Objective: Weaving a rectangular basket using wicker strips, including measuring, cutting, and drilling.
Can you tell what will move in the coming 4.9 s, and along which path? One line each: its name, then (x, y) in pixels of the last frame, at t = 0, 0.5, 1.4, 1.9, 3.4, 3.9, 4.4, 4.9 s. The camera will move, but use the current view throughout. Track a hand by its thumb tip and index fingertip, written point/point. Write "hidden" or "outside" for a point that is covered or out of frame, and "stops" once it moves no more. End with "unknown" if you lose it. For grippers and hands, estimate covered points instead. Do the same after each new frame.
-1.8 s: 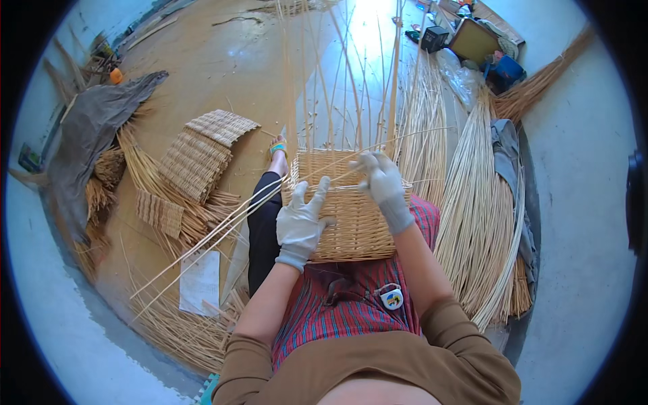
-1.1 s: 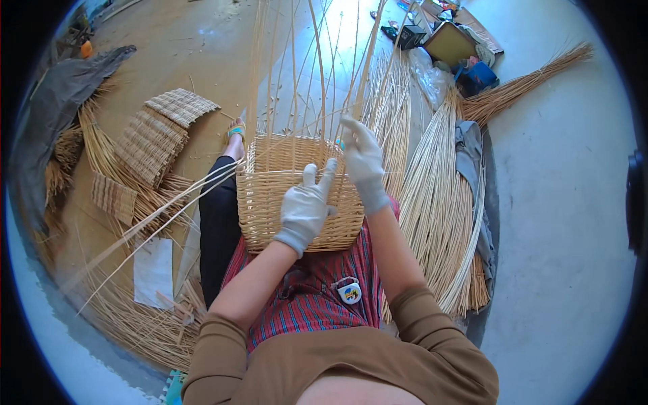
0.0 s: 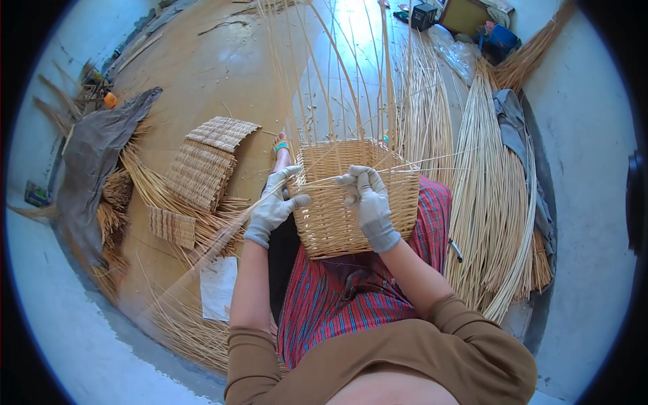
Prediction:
rectangular wicker basket: (352, 200) (355, 201) (353, 199) (351, 198) (364, 188) (355, 193) stops
wicker weaving strip: (218, 241) (239, 260) (246, 235) (250, 220) (290, 234) (305, 194) (314, 177) (318, 179)
left hand: (307, 192)/(298, 175) (302, 181)/(301, 180) (359, 201)/(350, 169) (301, 200)/(287, 194) (299, 193)/(296, 182) (306, 192)/(296, 179) (305, 191)/(295, 178) (307, 193)/(292, 183)
right hand: (361, 172)/(352, 170) (306, 121)/(299, 98) (364, 125)/(362, 117) (381, 156)/(382, 137) (292, 212)/(288, 198) (323, 205)/(312, 196) (321, 157)/(322, 154) (313, 180)/(316, 174)

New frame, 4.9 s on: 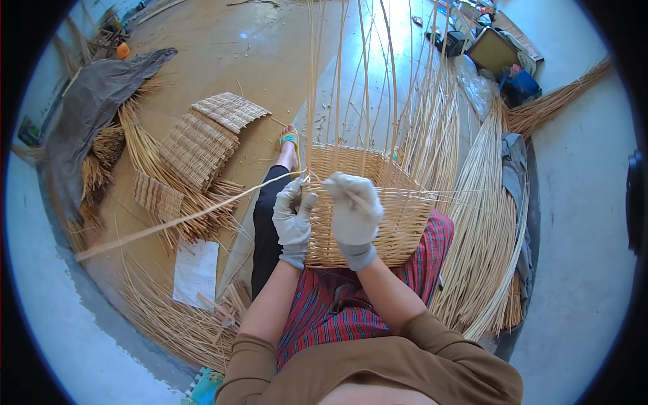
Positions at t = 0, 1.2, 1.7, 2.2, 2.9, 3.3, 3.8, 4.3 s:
left hand: (314, 197)/(300, 183) (316, 184)/(311, 179) (314, 183)/(299, 181) (356, 203)/(366, 179) (340, 156)/(349, 143) (360, 193)/(365, 152) (356, 194)/(354, 156) (366, 178)/(358, 151)
right hand: (332, 188)/(336, 182) (356, 174)/(361, 165) (387, 177)/(385, 168) (408, 170)/(404, 144) (376, 138)/(368, 155) (374, 179)/(393, 148) (392, 218)/(398, 196) (386, 324)/(393, 310)

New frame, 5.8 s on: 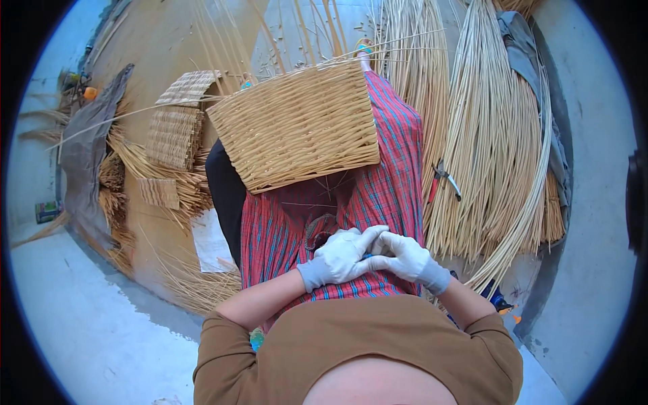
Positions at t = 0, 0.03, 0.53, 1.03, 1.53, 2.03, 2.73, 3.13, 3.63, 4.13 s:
rectangular wicker basket: (298, 127) (298, 127) (298, 127) (298, 127) (298, 127) (298, 127) (298, 127) (305, 143) (296, 140) (285, 130)
white and blue tape measure: (373, 249) (373, 250) (361, 231) (289, 184) (314, 203) (304, 207) (302, 209) (286, 220) (257, 193) (230, 165)
red and white handled pruning shears: (441, 179) (441, 179) (441, 179) (441, 179) (443, 183) (439, 188) (397, 227) (421, 215) (174, 152) (162, 133)
long wicker strip: (127, 113) (127, 113) (127, 113) (127, 113) (127, 113) (127, 113) (127, 113) (127, 113) (127, 113) (164, 200)
left hand: (387, 260)/(383, 228) (388, 263)/(384, 226) (370, 227)/(370, 231) (279, 153)/(298, 159) (301, 177)/(308, 176) (286, 181)/(298, 182) (291, 181)/(294, 180) (278, 191)/(287, 191) (260, 160)/(239, 137) (263, 166)/(236, 145)
right hand: (372, 265)/(378, 254) (371, 266)/(379, 254) (441, 170)/(440, 150) (440, 208)/(450, 196) (446, 189)/(459, 173) (448, 192)/(453, 192) (425, 205)/(433, 184) (447, 207)/(462, 180) (299, 172)/(280, 127) (282, 162)/(263, 124)

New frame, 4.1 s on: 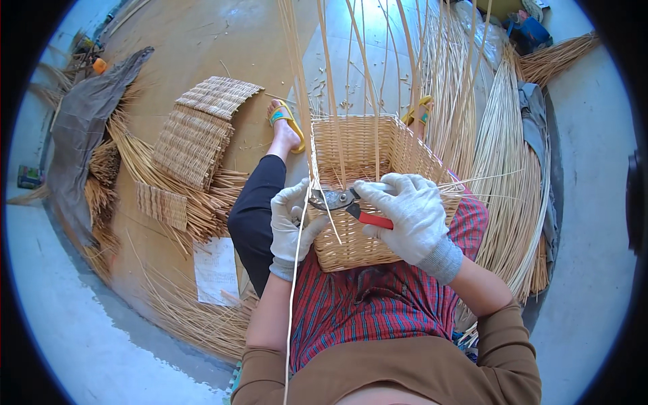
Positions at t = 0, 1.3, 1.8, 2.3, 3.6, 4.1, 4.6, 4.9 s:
rectangular wicker basket: (375, 192) (373, 206) (375, 203) (380, 208) (385, 206) (393, 208) (398, 206) (392, 194)
red and white handled pruning shears: (350, 205) (340, 178) (384, 178) (395, 180) (438, 174) (469, 165) (476, 166) (481, 168)
long wicker strip: (294, 283) (268, 299) (273, 300) (278, 300) (365, 287) (373, 253) (433, 291) (460, 307)
left hand: (330, 220)/(300, 191) (333, 214)/(295, 183) (331, 215)/(312, 185) (325, 218)/(316, 191) (325, 214)/(323, 188) (337, 200)/(333, 189) (422, 311)/(446, 266) (431, 190)/(432, 182)
right hand: (371, 227)/(365, 185) (365, 166)/(358, 153) (413, 201)/(400, 160) (424, 205)/(416, 167) (456, 204)/(470, 170) (493, 182)/(478, 146) (501, 172)/(493, 152) (508, 178)/(496, 151)

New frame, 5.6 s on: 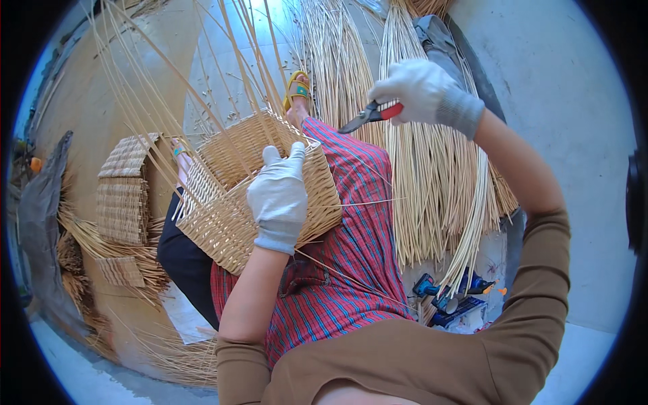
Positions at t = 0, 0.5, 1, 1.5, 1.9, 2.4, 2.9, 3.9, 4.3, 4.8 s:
rectangular wicker basket: (255, 190) (255, 194) (255, 194) (255, 194) (256, 192) (246, 176) (244, 174) (256, 189) stops
white and blue tape measure: hidden hidden (338, 279) (329, 272) (313, 236) (324, 238) (321, 238) (204, 277) hidden hidden
red and white handled pruning shears: (370, 115) (407, 202) stops
left hand: (290, 170)/(295, 148) (326, 229)/(320, 204) (341, 266)/(332, 233) (335, 261)/(347, 255) (288, 201)/(312, 204) (305, 209)/(317, 209) (305, 209)/(311, 212) (213, 256)/(210, 245) (214, 268)/(213, 247) (214, 266)/(211, 246)
right hand: (400, 117)/(383, 98) (404, 171)/(412, 160) (333, 302)/(334, 286) (362, 205)/(360, 200) (317, 181)/(323, 156) (301, 152)/(312, 125) (295, 147)/(306, 125) (325, 171)/(329, 144) (336, 180)/(338, 166) (325, 180)/(331, 163)

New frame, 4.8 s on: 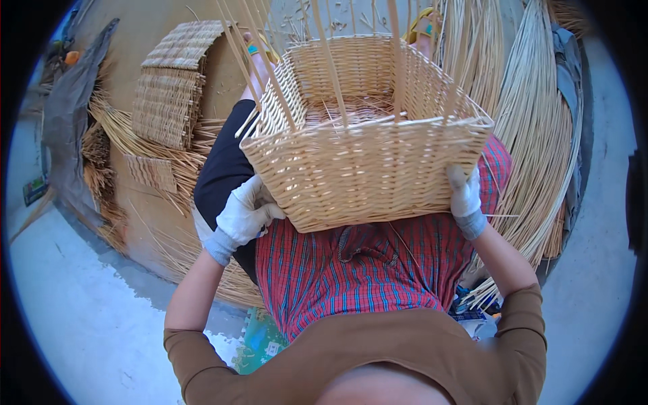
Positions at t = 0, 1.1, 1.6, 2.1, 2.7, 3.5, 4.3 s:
rectangular wicker basket: (364, 137) (375, 167) (383, 163) (492, 172) (469, 123) (495, 152) (498, 159)
blue pump spray bottle: hidden (488, 298) (488, 298) (488, 298) (488, 298) (503, 302) (505, 280)
left hand: (278, 211)/(281, 184) (416, 388)/(433, 351) (475, 332)/(513, 300) (479, 271)/(513, 259) (529, 92)/(548, 62) (494, 138)/(497, 100) (493, 140)/(492, 98)
right hand: (448, 166)/(454, 142) (389, 232)/(358, 194) (446, 193)/(415, 168) (456, 205)/(467, 198) (488, 295)/(492, 298) (522, 306)/(517, 305) (536, 298)/(521, 283)

